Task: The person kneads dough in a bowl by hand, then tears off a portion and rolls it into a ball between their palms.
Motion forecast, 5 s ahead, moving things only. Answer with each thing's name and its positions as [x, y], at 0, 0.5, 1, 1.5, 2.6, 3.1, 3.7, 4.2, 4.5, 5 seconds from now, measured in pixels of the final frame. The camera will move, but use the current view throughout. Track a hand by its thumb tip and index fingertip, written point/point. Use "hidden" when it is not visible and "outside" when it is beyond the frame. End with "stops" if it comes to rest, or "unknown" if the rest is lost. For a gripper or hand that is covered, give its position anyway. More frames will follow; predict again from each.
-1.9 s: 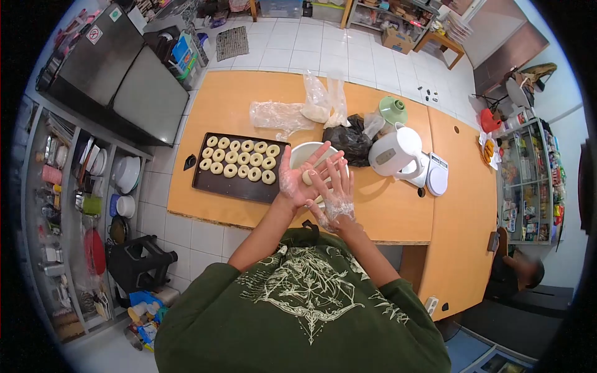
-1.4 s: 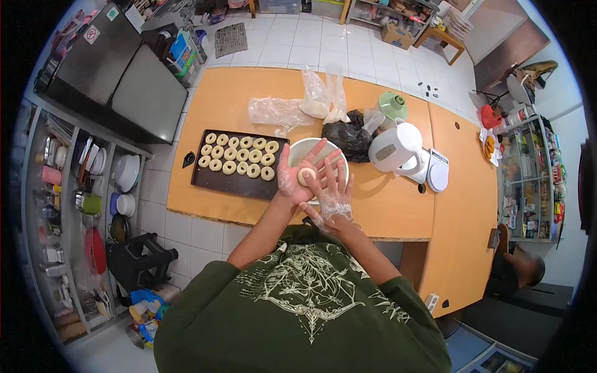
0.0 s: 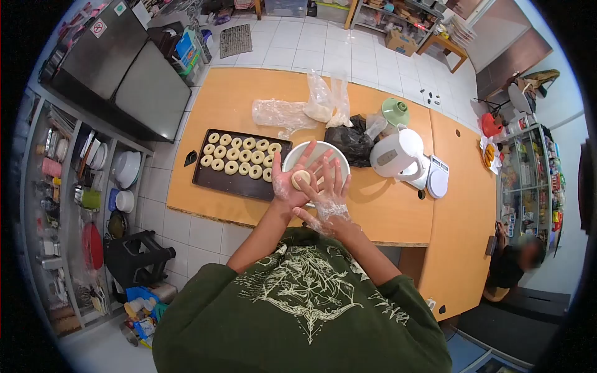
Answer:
small round piece of dough: [300, 180] [299, 181] [304, 183] [303, 180] [305, 187] stops
left hand: [275, 151]/[315, 142] [272, 150]/[316, 141] [281, 151]/[323, 146] [276, 153]/[319, 144] [280, 156]/[324, 152] [277, 152]/[323, 148] [281, 156]/[325, 155] [276, 159]/[323, 155] [274, 158]/[320, 151] [275, 156]/[323, 148]
right hand: [293, 212]/[298, 182] [298, 209]/[305, 178] [302, 203]/[306, 176] [300, 207]/[304, 183] [298, 212]/[300, 187] [301, 220]/[309, 185] [304, 217]/[312, 181] [300, 215]/[304, 184] [299, 221]/[301, 193] unknown

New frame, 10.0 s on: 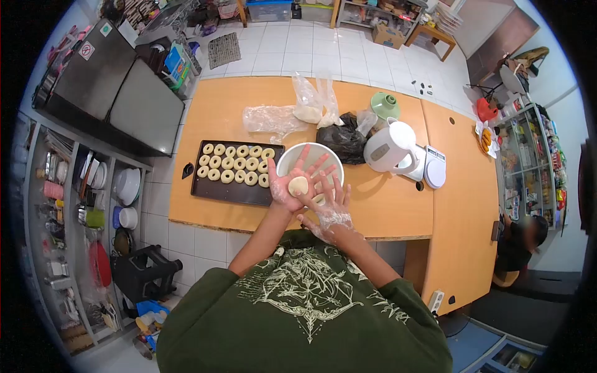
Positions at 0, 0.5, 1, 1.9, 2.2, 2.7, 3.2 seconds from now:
left hand: [268, 158]/[312, 146] [276, 156]/[320, 150] [274, 155]/[317, 147] [276, 157]/[322, 152] [277, 155]/[323, 151] [271, 155]/[317, 147] [267, 157]/[314, 148]
right hand: [301, 219]/[300, 194] [304, 210]/[308, 180] [306, 215]/[308, 189] [306, 219]/[305, 189] stops

